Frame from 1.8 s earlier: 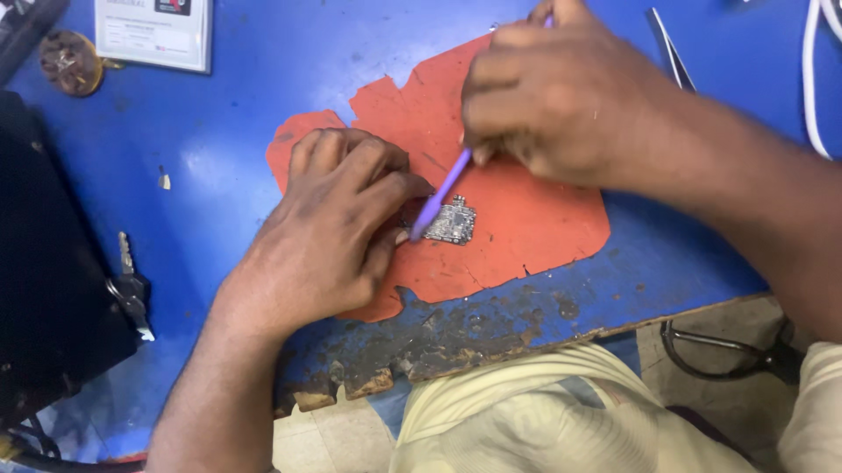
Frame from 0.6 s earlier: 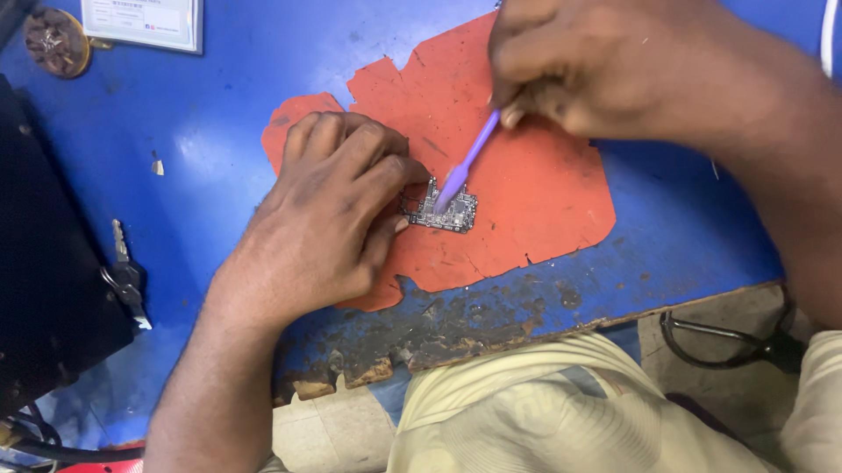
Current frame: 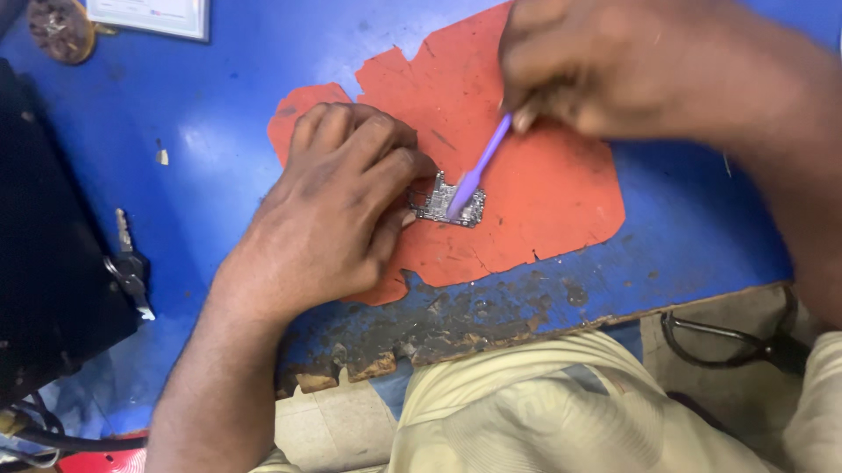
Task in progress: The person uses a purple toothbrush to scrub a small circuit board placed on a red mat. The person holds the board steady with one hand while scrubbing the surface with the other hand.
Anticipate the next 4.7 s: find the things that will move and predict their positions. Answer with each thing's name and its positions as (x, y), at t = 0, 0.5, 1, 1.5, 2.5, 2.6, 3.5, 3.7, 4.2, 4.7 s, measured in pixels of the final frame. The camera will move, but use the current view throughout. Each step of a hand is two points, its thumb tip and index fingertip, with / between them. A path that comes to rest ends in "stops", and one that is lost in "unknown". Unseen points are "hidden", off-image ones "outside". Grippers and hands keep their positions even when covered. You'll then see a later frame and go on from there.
purple toothbrush: (503, 129) (493, 156) (520, 115) (495, 159) (470, 146) (469, 152) (474, 136) (478, 137) (482, 123) (464, 160)
left hand: (405, 220)/(424, 179) (404, 218)/(424, 177) (401, 216)/(423, 176) (401, 215)/(424, 175) (399, 218)/(424, 170) (399, 218)/(424, 170) (389, 215)/(420, 178) stops
right hand: (542, 112)/(523, 110) (535, 142)/(525, 140) (559, 91)/(539, 95) (539, 144)/(530, 136) (514, 141)/(504, 139) (523, 141)/(501, 141) (518, 126)/(498, 128) (512, 127)/(499, 126) (519, 106)/(506, 101) (503, 154)/(485, 151)

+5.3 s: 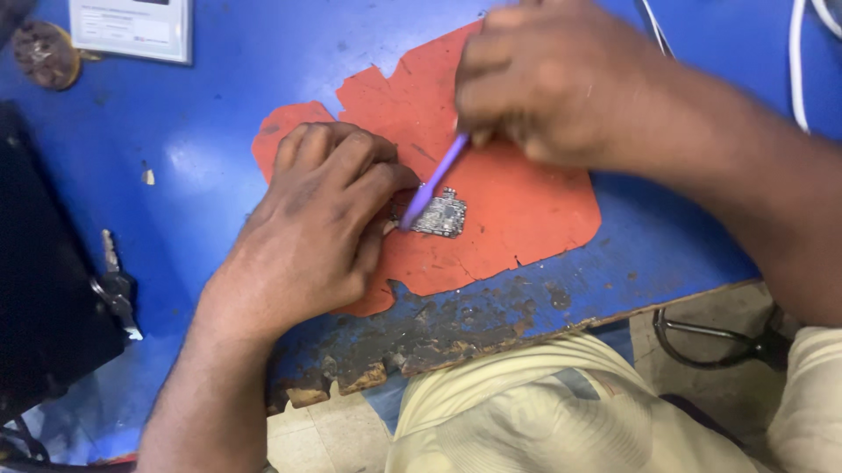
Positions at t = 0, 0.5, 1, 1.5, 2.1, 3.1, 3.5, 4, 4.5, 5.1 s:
purple toothbrush: (459, 143) (468, 154) (472, 145) (478, 153) (473, 160) (482, 163) (479, 166) (472, 125) (448, 170) (454, 158)
right hand: (500, 129)/(482, 133) (522, 140)/(495, 138) (530, 133)/(495, 131) (530, 138)/(506, 136) (522, 139)/(505, 148) (531, 142)/(512, 149) (535, 147)/(513, 153) (527, 107)/(494, 106) (507, 155)/(477, 157) (515, 137)/(479, 137)

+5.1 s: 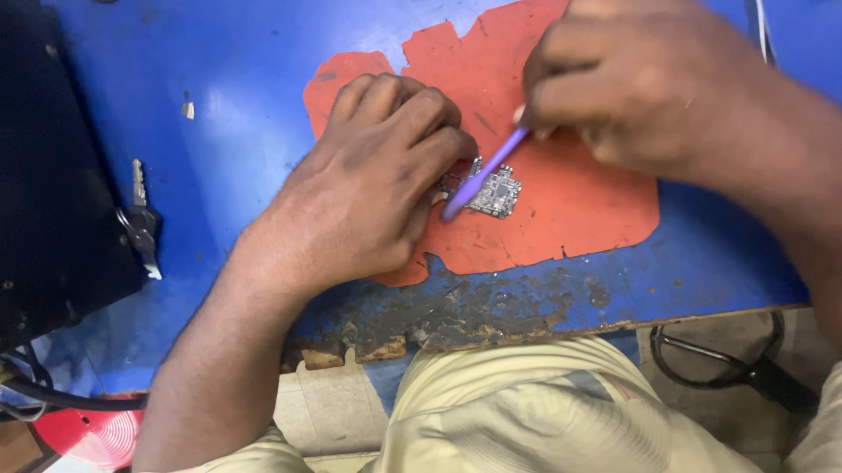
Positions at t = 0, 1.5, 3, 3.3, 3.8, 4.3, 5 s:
purple toothbrush: (517, 137) (563, 74) (569, 98) (556, 134) (563, 111) (534, 138) (538, 142)
left hand: (425, 196)/(460, 156) (432, 192)/(452, 156) (436, 203)/(456, 158) stops
right hand: (586, 124)/(550, 118) (608, 36)/(588, 45) (607, 73)/(594, 75) (605, 115)/(594, 102) (587, 90)/(581, 79) (585, 115)/(561, 105) (587, 111)/(565, 106)

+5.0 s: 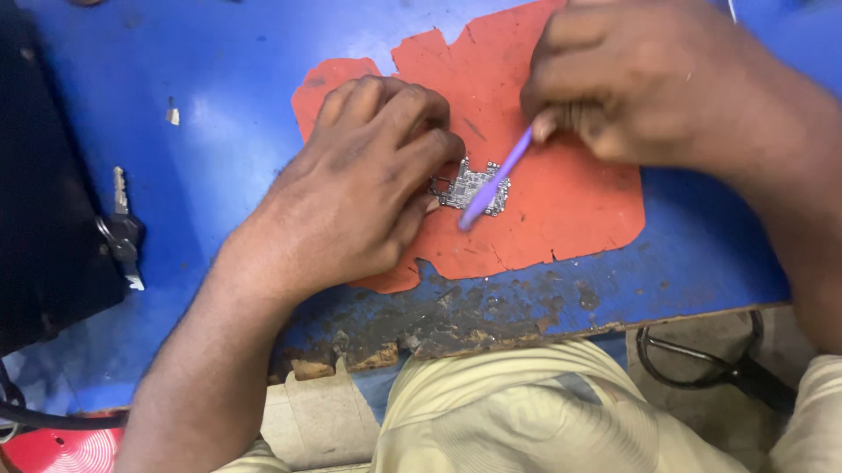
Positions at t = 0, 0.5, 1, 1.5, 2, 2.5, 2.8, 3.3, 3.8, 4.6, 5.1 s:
purple toothbrush: (524, 141) (556, 102) (530, 146) (558, 105) (519, 125) (522, 113) (511, 134) (516, 110) (517, 124) (525, 99) (510, 133)
right hand: (571, 109)/(549, 105) (569, 77)/(561, 75) (587, 115)/(559, 110) (578, 76)/(560, 79) (577, 102)/(548, 92) (570, 96)/(551, 90) (565, 117)/(538, 105) (575, 92)/(546, 89) (573, 101)/(550, 102) (579, 81)/(559, 77) (563, 113)/(545, 110)

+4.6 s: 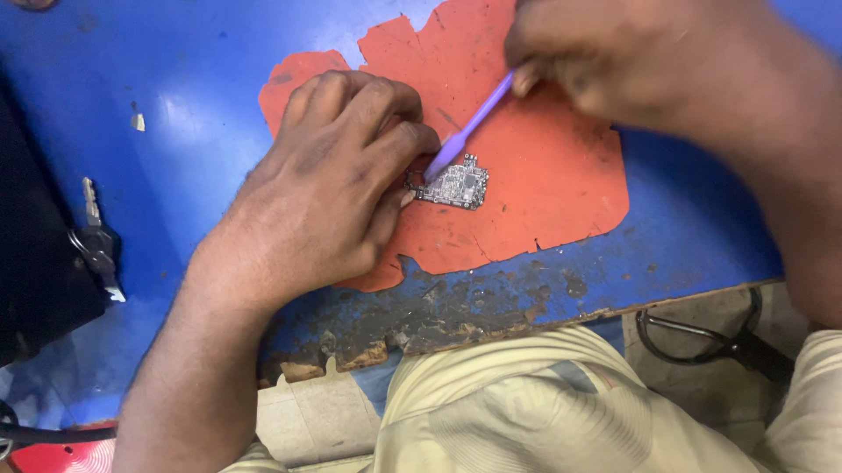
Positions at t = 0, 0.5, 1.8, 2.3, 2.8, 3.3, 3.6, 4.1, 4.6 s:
purple toothbrush: (500, 92) (486, 127) (487, 137) (520, 94) (496, 142) (509, 103) (503, 98) (477, 149) (507, 90)
right hand: (554, 71)/(533, 68) (539, 105)/(520, 102) (546, 116)/(517, 111) (556, 72)/(543, 65) (558, 120)/(536, 114) (560, 82)/(538, 78) (537, 79)/(537, 71) (531, 131)/(509, 125) (543, 54)/(528, 58)

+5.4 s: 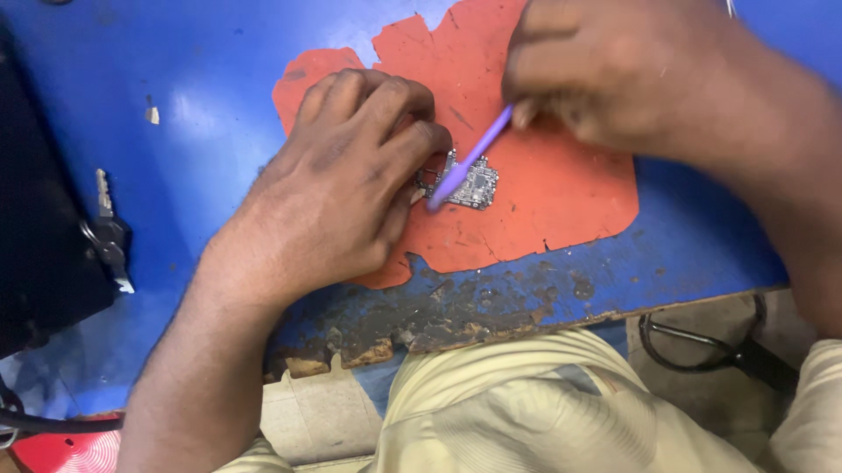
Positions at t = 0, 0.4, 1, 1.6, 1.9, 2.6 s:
purple toothbrush: (500, 122) (502, 134) (516, 122) (526, 100) (515, 89) (494, 127)
right hand: (556, 92)/(536, 101) (549, 117)/(541, 111) (582, 97)/(554, 98) (559, 73)/(547, 75) (562, 71)/(546, 63) (547, 100)/(528, 98)

